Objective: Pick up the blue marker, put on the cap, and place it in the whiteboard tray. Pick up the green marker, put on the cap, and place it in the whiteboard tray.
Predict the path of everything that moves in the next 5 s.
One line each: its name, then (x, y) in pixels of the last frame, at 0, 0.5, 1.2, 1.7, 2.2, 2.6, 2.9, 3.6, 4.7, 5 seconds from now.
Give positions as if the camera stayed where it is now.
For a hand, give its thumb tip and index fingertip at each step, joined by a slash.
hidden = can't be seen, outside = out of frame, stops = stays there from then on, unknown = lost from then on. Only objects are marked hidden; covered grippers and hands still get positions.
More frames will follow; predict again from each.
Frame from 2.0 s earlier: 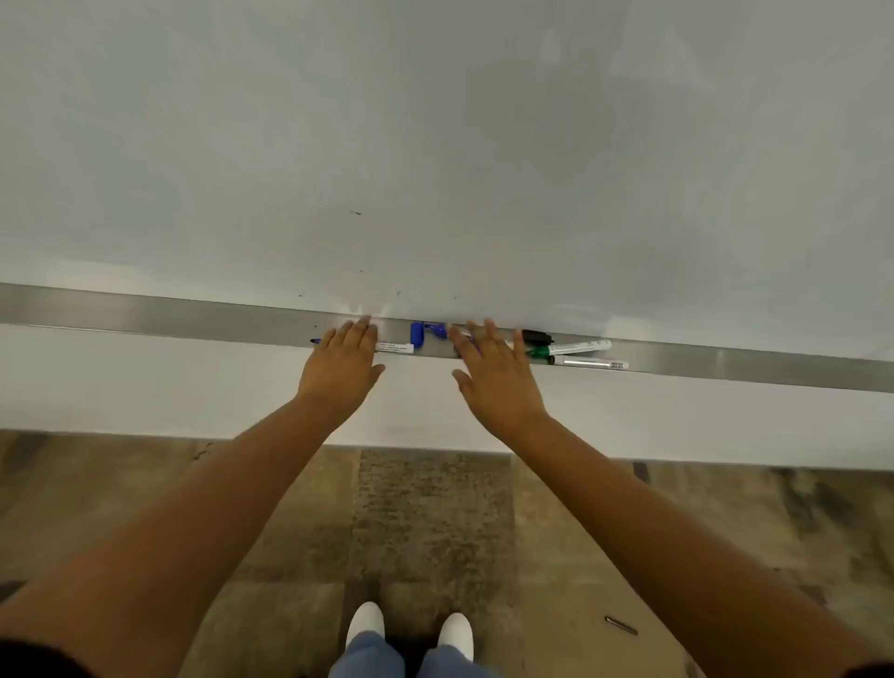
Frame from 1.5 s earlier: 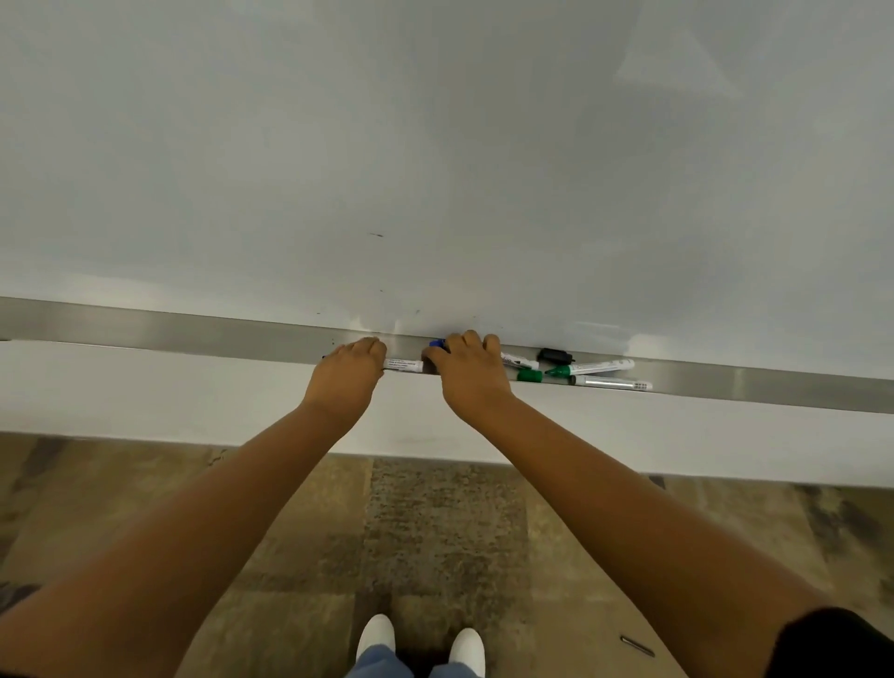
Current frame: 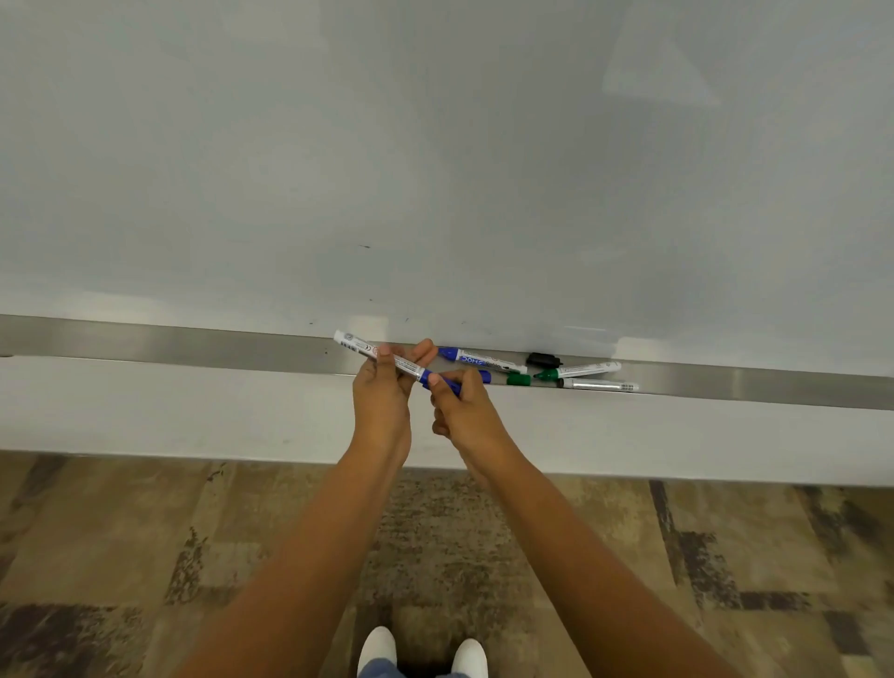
white-barrelled blue marker: (391, 361) (390, 362) (427, 361) (421, 373) stops
blue marker cap: (448, 386) (423, 400) (380, 347) (376, 370) stops
white-barrelled blue marker: (478, 359) (478, 359) (478, 359) (478, 356) (474, 343) (430, 315) (449, 322) (456, 370) (483, 363) (483, 363)
blue marker cap: (481, 376) (481, 376) (481, 376) (482, 377) (501, 363) (515, 374) (508, 373) (485, 406) (525, 361) (525, 361)
green marker: (578, 370) (578, 370) (578, 370) (578, 370) (578, 370) (578, 370) (578, 370) (578, 370) (570, 372) (598, 368)
left hand: (385, 343)/(406, 348) (388, 348)/(408, 362) (457, 373)/(443, 343) (449, 363)/(455, 355) (447, 353)/(456, 335) (454, 330)/(453, 325) (475, 342)/(477, 334) (479, 388)/(479, 386) (500, 389)/(510, 375) (531, 379)/(518, 373)
right hand: (429, 372)/(431, 381) (421, 388)/(414, 398) (513, 399)/(515, 389) (495, 378)/(486, 363) (493, 364)/(495, 355) (506, 369)/(497, 368) (498, 368)/(493, 366) (488, 394)/(484, 422) (612, 364)/(604, 359) (641, 368)/(640, 361)

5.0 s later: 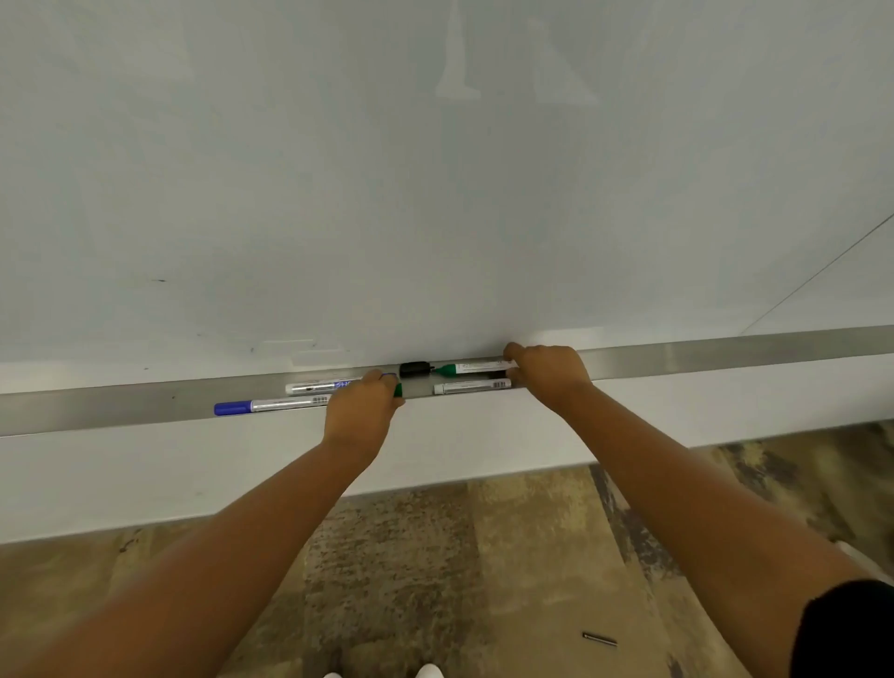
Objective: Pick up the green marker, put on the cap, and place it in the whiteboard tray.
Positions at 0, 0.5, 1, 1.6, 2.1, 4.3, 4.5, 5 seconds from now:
green marker: (475, 368) (503, 358) (510, 376) (476, 393) (447, 417) (438, 410) (412, 385) (369, 379)
green marker cap: (398, 390) (395, 395) (393, 383) (389, 363) (380, 373) hidden (376, 400) (338, 385)
black marker cap: (415, 369) (415, 369) (415, 369) (415, 369) (415, 369) (415, 369) (415, 369) (448, 366)
left hand: (397, 391)/(388, 386) (400, 395)/(393, 382) (402, 388)/(390, 392) (377, 340)/(406, 337) (361, 353)/(371, 351) (408, 398)/(419, 425) (392, 381)/(394, 405) (345, 378)/(340, 379)
right hand: (510, 363)/(512, 355) (528, 368)/(529, 367) (541, 403)/(531, 408) (516, 423)/(509, 433) (475, 441)/(474, 449) (460, 359)/(450, 396) (455, 337)/(438, 346) (423, 379)/(422, 369)

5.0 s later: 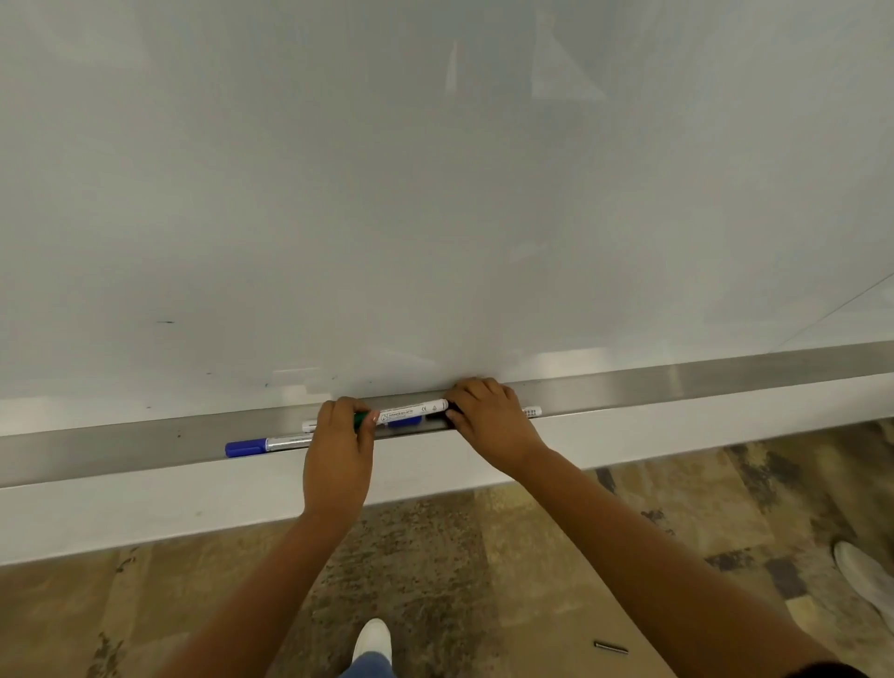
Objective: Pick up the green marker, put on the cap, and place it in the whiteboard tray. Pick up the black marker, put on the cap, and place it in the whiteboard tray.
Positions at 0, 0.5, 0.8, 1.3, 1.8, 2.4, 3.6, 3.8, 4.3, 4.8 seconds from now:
green marker: (395, 414) (431, 405) (465, 402) stops
green marker cap: (360, 419) (406, 409) (436, 404) (426, 403) stops
white-barrelled black marker: (503, 415) (503, 415) (503, 415) (513, 415) (426, 420) (420, 460) (442, 491) (438, 477) (453, 513) (498, 457)
black marker cap: (476, 395) (512, 390) (514, 408) (511, 398) (447, 410) (483, 422) (458, 464) (456, 442) (476, 485) (490, 400)
left hand: (369, 413)/(363, 412) (411, 407)/(405, 402) (428, 405)/(432, 383) (438, 467)/(436, 458) (451, 413)/(448, 382) (447, 469)/(456, 428) (446, 438)/(464, 499) (440, 415)/(441, 495) (474, 442)/(508, 505) (391, 433)/(391, 426)
right hand: (449, 409)/(446, 396) (512, 395)/(513, 382) (516, 414)/(517, 402) (514, 399)/(513, 399) (447, 419)/(421, 415) (470, 427)/(456, 408) (427, 463)/(427, 446) (424, 447)/(430, 447) (447, 471)/(440, 461) (493, 402)/(487, 388)

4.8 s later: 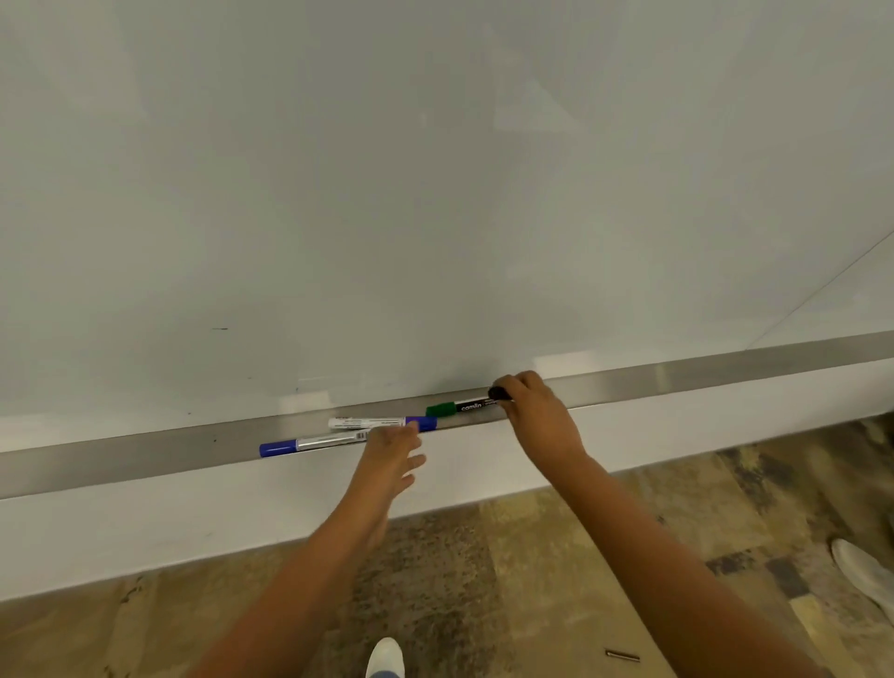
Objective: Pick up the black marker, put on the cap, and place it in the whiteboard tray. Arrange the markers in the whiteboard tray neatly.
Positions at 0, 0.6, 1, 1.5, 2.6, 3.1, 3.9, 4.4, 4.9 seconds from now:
white-barrelled blue marker: (381, 424) (382, 423) (388, 421) (338, 378) (319, 425) stops
blue marker cap: (422, 424) (416, 424) (417, 422) (310, 376) (267, 439) (261, 441) (268, 434) stops
white-barrelled black marker: (510, 442) (541, 402) (541, 402) (541, 402) (541, 402) (541, 402) (541, 402) (546, 406) (447, 422)
black marker cap: (500, 393) (507, 410) (507, 410) (507, 410) (507, 410) (507, 410) (507, 410) (516, 409) (415, 426)
left hand: (415, 423)/(412, 420) (296, 522)/(308, 529) (270, 534)/(291, 543) (262, 560)/(280, 564) (274, 447)/(268, 427) (273, 446)/(273, 430) (265, 443)/(265, 435) (261, 438)/(258, 420) (263, 442)/(265, 435)
right hand: (501, 397)/(495, 385) (419, 419)/(423, 409) (420, 423)/(425, 410) (341, 379)/(333, 365) (405, 420)/(390, 411) (400, 424)/(383, 405) (447, 407)/(426, 387) (581, 411)/(567, 395) (492, 422)/(466, 404)

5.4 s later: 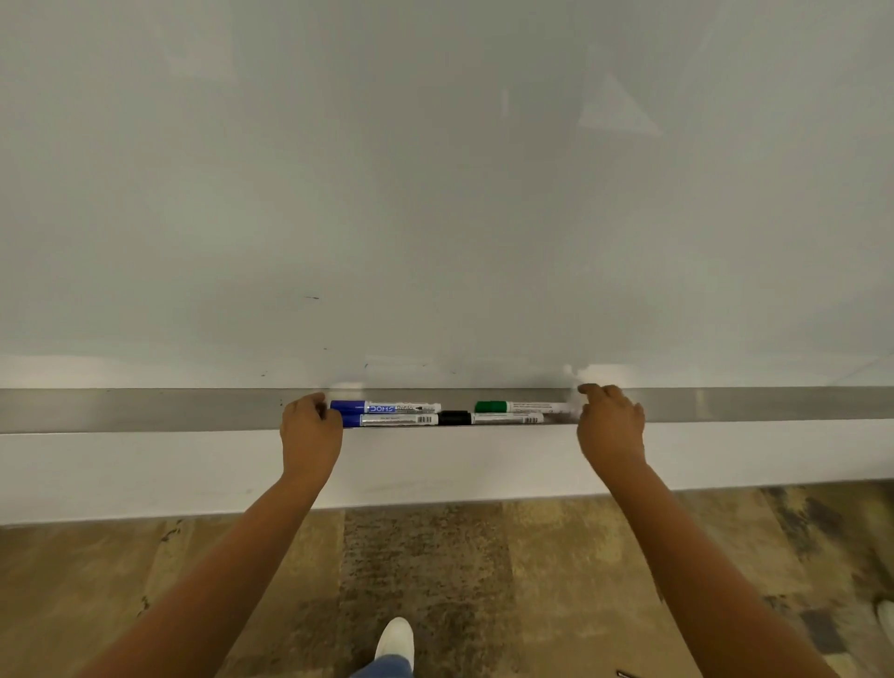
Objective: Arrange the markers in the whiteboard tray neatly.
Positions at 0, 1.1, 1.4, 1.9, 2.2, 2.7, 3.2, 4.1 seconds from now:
green marker: (524, 407) (495, 407) stops
green marker cap: (490, 407) (462, 407) stops
left hand: (326, 413)/(328, 402) (336, 410)/(339, 406) (336, 408)/(339, 399) (366, 409)/(372, 382) (390, 418)/(393, 395) (386, 416)/(391, 396) (383, 438)/(382, 396) (357, 406)/(325, 386)
right hand: (592, 413)/(584, 388) (554, 411)/(541, 396) (553, 410)/(539, 396) (525, 404)/(510, 378) (500, 410)/(478, 391) (498, 418)/(477, 394) (482, 415)/(474, 386) (549, 418)/(546, 402)

